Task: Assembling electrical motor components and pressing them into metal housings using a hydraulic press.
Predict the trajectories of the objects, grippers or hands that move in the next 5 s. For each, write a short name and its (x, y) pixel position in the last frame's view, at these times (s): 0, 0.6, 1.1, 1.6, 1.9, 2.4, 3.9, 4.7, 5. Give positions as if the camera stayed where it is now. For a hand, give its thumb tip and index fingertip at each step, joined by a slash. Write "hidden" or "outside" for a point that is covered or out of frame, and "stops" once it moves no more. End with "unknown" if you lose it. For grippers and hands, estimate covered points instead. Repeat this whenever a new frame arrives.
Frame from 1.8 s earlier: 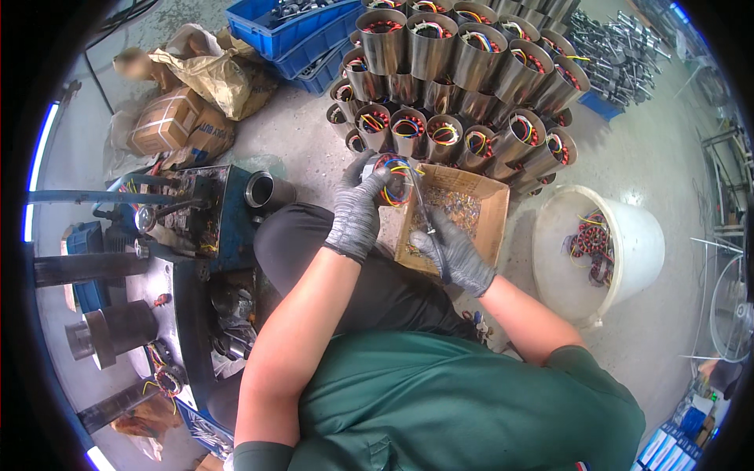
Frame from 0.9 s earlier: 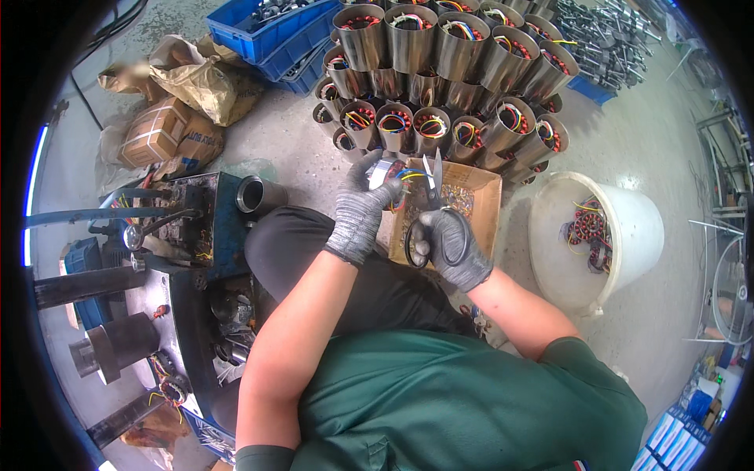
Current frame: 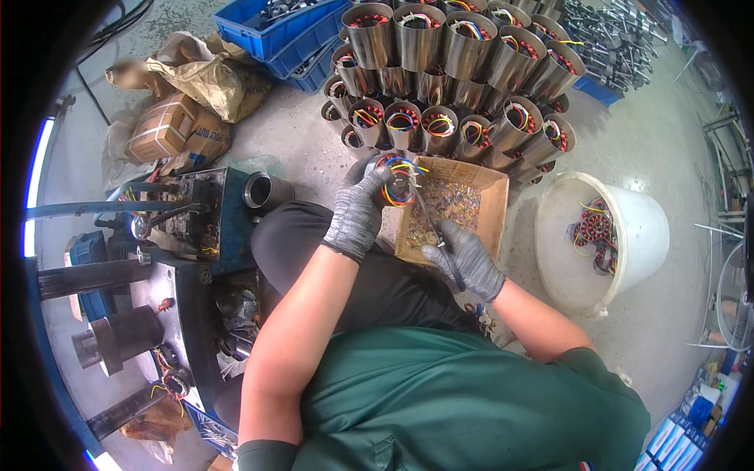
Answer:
wound stator with coloured wires: (394, 178) (390, 174) (397, 173) (378, 169) (280, 203) (177, 348) (186, 308) (200, 287) (198, 292)
black-handled scissors: (436, 230) (441, 225) (445, 227) (466, 231) hidden hidden hidden hidden hidden
left hand: (384, 167)/(386, 151) (395, 176)/(377, 149) (408, 183)/(388, 147) (383, 170)/(360, 139) (299, 186)/(290, 141) (166, 334)/(171, 306) (183, 319)/(176, 303) (217, 293)/(220, 289) (214, 296)/(210, 294)
right hand: (425, 248)/(431, 226) (442, 231)/(431, 242) (443, 229)/(435, 244) (456, 237)/(454, 235) (471, 256)/(470, 243) (386, 186)/(377, 161) (204, 306)/(189, 285) (208, 301)/(185, 276) (209, 302)/(187, 275)

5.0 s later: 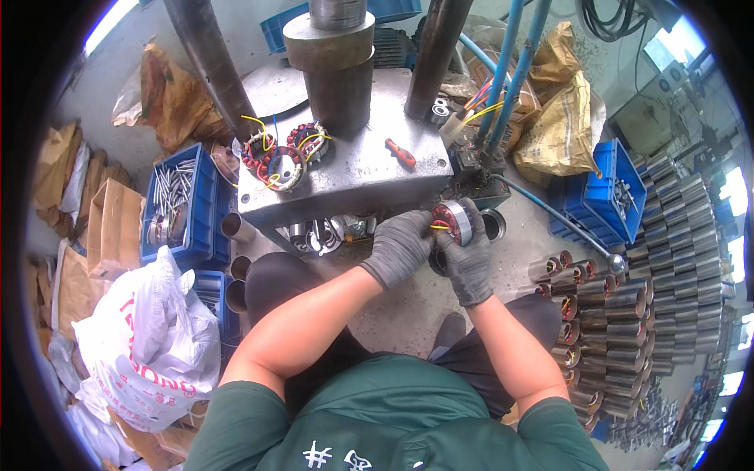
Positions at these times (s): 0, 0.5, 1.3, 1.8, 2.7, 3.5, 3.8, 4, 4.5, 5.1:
wound stator with coloured wires: (452, 223) (456, 230) outside outside outside stops
shiny steel motor housing: hidden hidden hidden hidden hidden (263, 320) (253, 313) (242, 293) (241, 166) (412, 186)
press lever with ball knob: (562, 217) (562, 217) (562, 217) (562, 217) (562, 217) (540, 206) (542, 198) (553, 192) (567, 191) (556, 151)
left hand: (436, 234)/(429, 222) (452, 271)/(455, 194) outside outside (254, 35)/(235, 17) (275, 326)/(258, 312) (254, 322)/(237, 305) (229, 301)/(210, 284) (217, 174)/(263, 149) (402, 191)/(412, 170)
right hand: (438, 234)/(463, 202) (477, 208)/(451, 206) (413, 234)/(403, 224) (391, 259)/(382, 242) (471, 260)/(470, 239) (611, 244)/(622, 225) (613, 217)/(627, 199) (634, 214)/(647, 192) (631, 201)/(648, 190) (611, 109)/(602, 94)

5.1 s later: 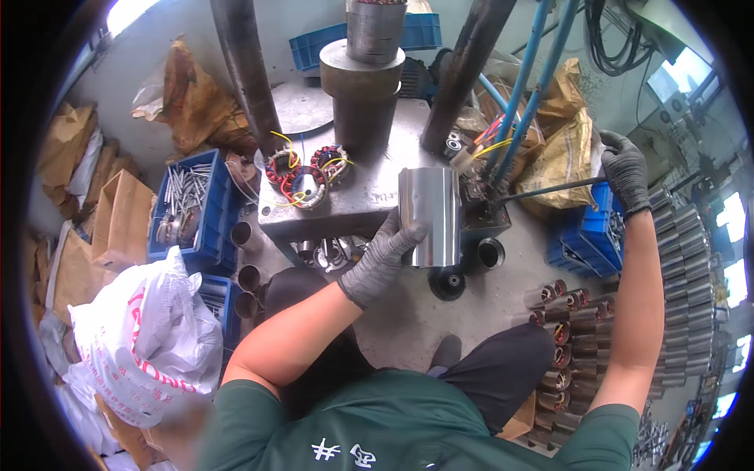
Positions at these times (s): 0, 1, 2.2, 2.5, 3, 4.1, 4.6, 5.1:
shiny steel motor housing: (429, 217) (461, 254) (432, 213) (416, 202) (358, 186) outside outside outside
press lever with ball knob: (556, 188) (556, 246) (556, 246) (556, 246) (556, 246) (589, 215) (589, 219) (595, 227)
left hand: (422, 222)/(427, 202) (427, 227)/(448, 221) (424, 209)/(419, 198) (383, 188)/(418, 188) (339, 176)/(397, 169) (416, 28)/outside outside outside
right hand: (609, 150)/(602, 135) (514, 230)/(478, 223) (434, 258)/(477, 219) (459, 263)/(477, 239) (608, 262)/(615, 251) (611, 170)/(626, 161) (609, 170)/(611, 163) (611, 179)/(608, 171)

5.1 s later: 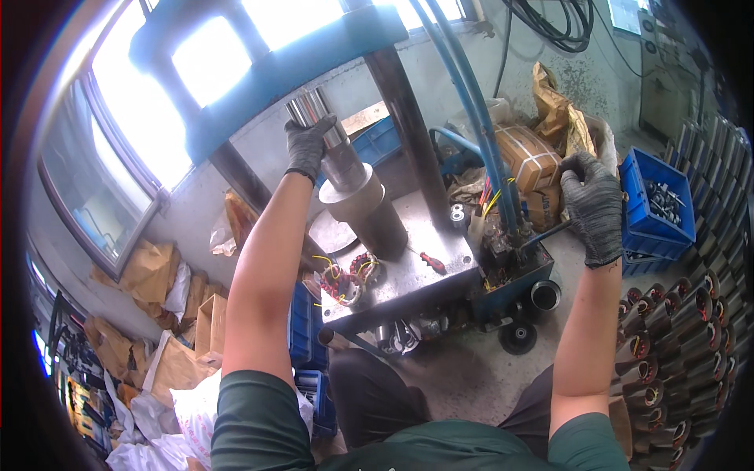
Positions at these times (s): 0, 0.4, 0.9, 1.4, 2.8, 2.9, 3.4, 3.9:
shiny steel motor housing: (315, 118) (313, 119) (316, 126) (321, 125) (327, 134) stops
press lever with ball knob: (549, 233) (539, 235) (520, 267) (525, 297) (513, 294) (516, 295) (486, 247) (505, 289)
left hand: (333, 116)/(309, 119) (336, 127)/(300, 123) (351, 151)/(314, 145) (356, 154)/(317, 145) (349, 151)/(325, 142) (350, 152)/(324, 143) (351, 154)/(326, 148) (357, 150)/(327, 143)
right hand: (567, 170)/(564, 165) (554, 177)/(554, 165) (576, 284)/(571, 278) (558, 349)/(576, 347) (579, 334)/(573, 333) (579, 337)/(574, 335) (553, 163)/(553, 153) (569, 332)/(571, 315)

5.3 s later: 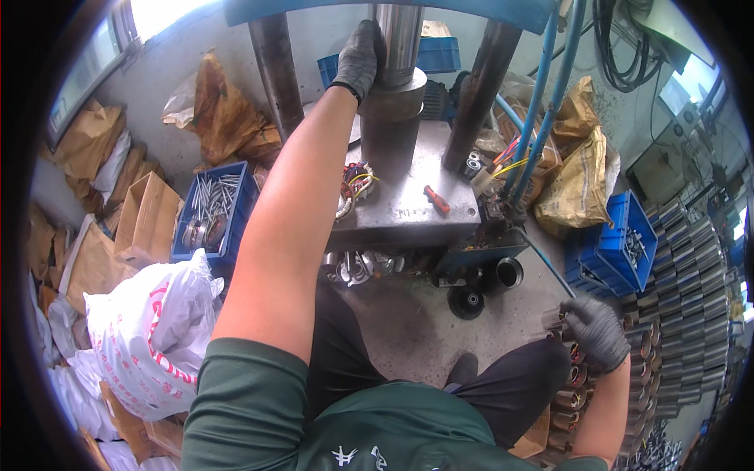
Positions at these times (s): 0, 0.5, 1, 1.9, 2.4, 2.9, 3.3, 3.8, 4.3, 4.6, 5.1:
press lever with ball knob: (551, 268) (551, 267) (552, 268) (550, 265) (551, 269) (552, 264) (553, 268) (552, 264) (553, 263) (574, 233) (571, 197)
right hand: (568, 316)/(567, 308) (569, 318)/(565, 308) (567, 321)/(564, 313) (574, 311)/(570, 301) (569, 321)/(565, 310) (576, 314)/(572, 299) (571, 326)/(564, 313) (573, 320)/(570, 316) (573, 317)/(572, 315) (620, 204)/(622, 195) (602, 135)/(603, 117)

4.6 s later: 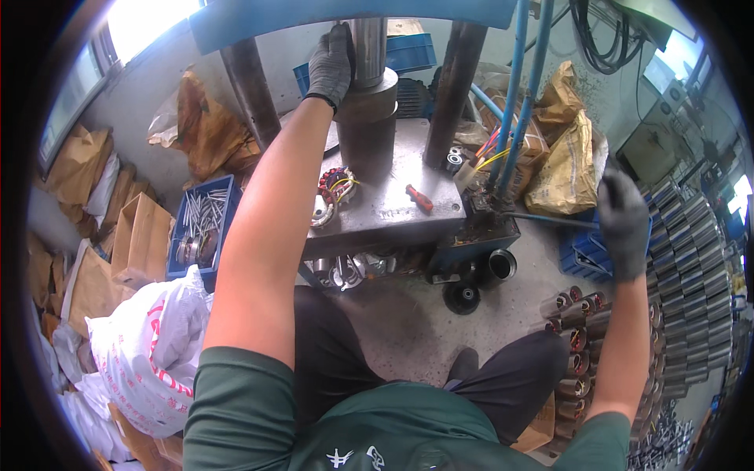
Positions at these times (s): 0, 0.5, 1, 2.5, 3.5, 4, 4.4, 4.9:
wound stator with coloured wires: hidden hidden hidden hidden (420, 184) (531, 284) (587, 380) (597, 395)
shiny steel motor housing: (365, 52) (359, 48) (348, 157) (334, 156) (417, 189) (525, 286) (581, 378) (591, 394)
press lever with ball knob: (558, 220) (554, 184) (551, 190) (575, 260) stops
short grey metal spacer cylinder: hidden hidden hidden (429, 91) (363, 58) stops
left hand: (339, 26)/(343, 38) (381, 49)/(335, 28) (345, 160)/(344, 143) (330, 153)/(333, 148) (423, 230)/(400, 157) (427, 261)/(442, 229) (407, 267)/(424, 239) (345, 200)/(346, 182)
right hand: (604, 187)/(605, 178) (581, 118)/(581, 99) (574, 113)/(585, 110) (424, 121)/(440, 84) (440, 178)/(427, 180) (539, 293)/(535, 292) (584, 386)/(584, 386) (589, 395)/(586, 390)

